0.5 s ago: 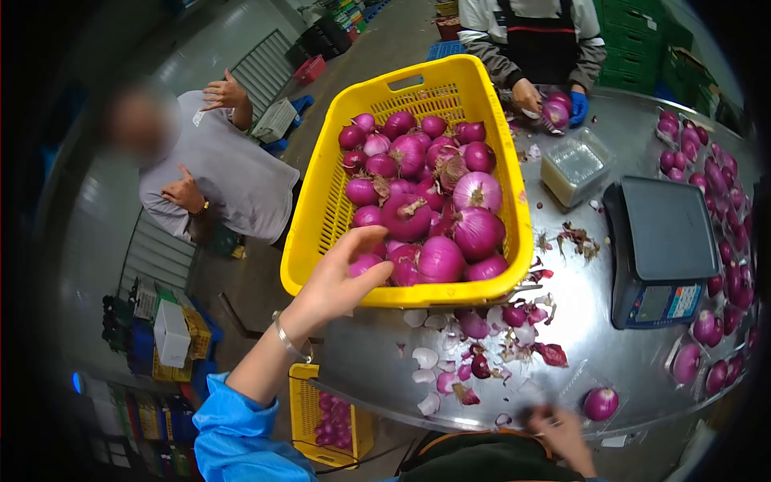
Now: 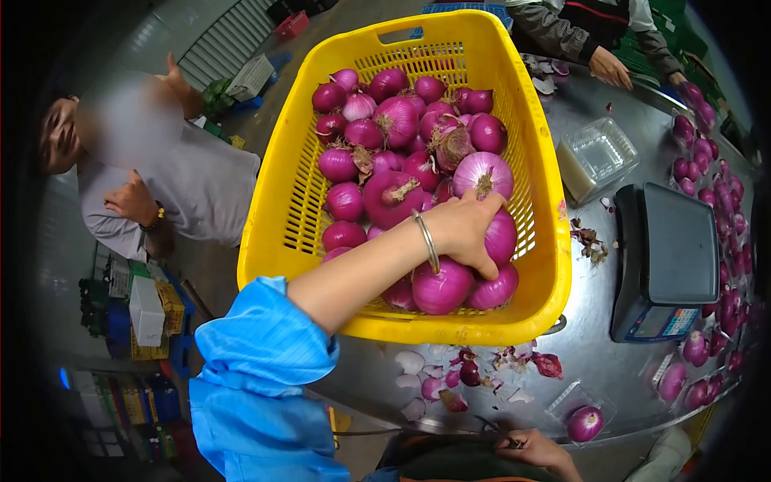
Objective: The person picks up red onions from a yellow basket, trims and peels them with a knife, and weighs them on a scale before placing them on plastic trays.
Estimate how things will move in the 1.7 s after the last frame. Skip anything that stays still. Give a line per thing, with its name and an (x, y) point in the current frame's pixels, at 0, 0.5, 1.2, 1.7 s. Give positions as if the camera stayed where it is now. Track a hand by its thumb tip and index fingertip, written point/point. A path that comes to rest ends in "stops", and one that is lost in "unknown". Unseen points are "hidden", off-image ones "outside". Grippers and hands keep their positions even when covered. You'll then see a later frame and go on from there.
large red onion: (494, 236) (401, 441) outside outside
small paring knife: (504, 437) (545, 413) (533, 471) (525, 461)
left hand: (492, 272)/(495, 200) (399, 464)/(391, 247) outside/(406, 470) outside/(445, 449)
right hand: (499, 454)/(496, 449) (531, 422)/(531, 408) (521, 462)/(515, 450) outside/(483, 464)

